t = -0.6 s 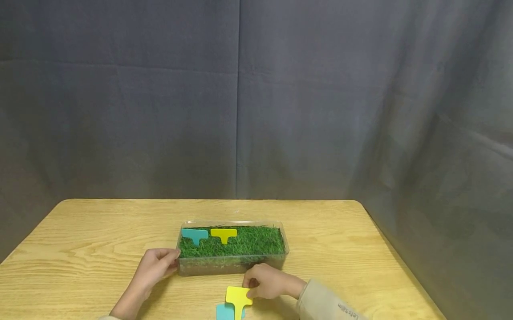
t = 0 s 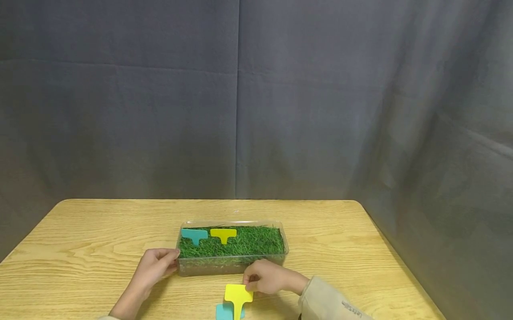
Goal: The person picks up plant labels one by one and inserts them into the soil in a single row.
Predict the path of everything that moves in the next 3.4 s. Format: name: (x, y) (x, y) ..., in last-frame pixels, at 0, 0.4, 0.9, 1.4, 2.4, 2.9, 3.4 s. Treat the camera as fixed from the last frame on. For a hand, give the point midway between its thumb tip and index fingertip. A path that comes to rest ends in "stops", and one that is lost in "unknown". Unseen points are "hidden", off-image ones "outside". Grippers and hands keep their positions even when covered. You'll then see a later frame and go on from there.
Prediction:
yellow T-shaped plant label: (238, 296) (239, 293) (242, 286) (244, 278) (256, 244) (256, 230) (252, 227)
right hand: (248, 282) (248, 280) (252, 273) (254, 265) (265, 234) (265, 221) (259, 218)

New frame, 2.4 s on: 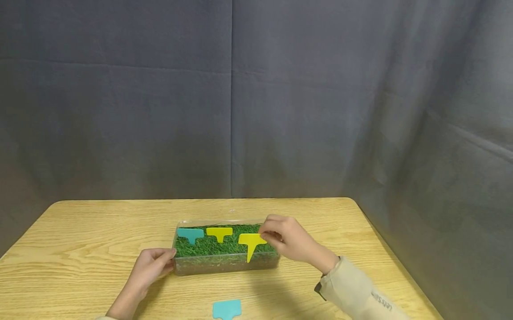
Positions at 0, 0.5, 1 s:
yellow T-shaped plant label: (252, 242) (252, 228) (248, 225)
right hand: (261, 232) (261, 219) (255, 217)

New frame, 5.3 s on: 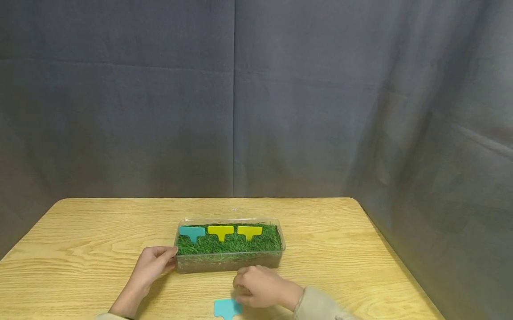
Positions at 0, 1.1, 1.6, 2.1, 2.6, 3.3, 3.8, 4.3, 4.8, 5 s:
teal T-shaped plant label: (228, 309) (228, 309) (228, 309) (228, 309) (229, 309) (230, 309) (231, 303) (233, 293) (236, 289) (240, 285)
right hand: (237, 288) (236, 300) (235, 300) (238, 300) (238, 302) (241, 296) (242, 289) (244, 280) (245, 275) (248, 271)

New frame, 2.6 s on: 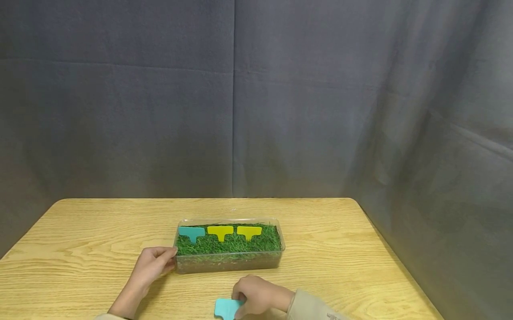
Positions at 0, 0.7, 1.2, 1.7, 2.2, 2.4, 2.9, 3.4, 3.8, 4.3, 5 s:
teal T-shaped plant label: (228, 309) (229, 309) (231, 303) (233, 293) (236, 290) (239, 285) (254, 270) (269, 243) (274, 231) (277, 224) (274, 228)
right hand: (237, 303) (240, 296) (242, 289) (243, 280) (245, 275) (248, 271) (261, 257) (277, 234) (282, 222) (283, 217) (279, 219)

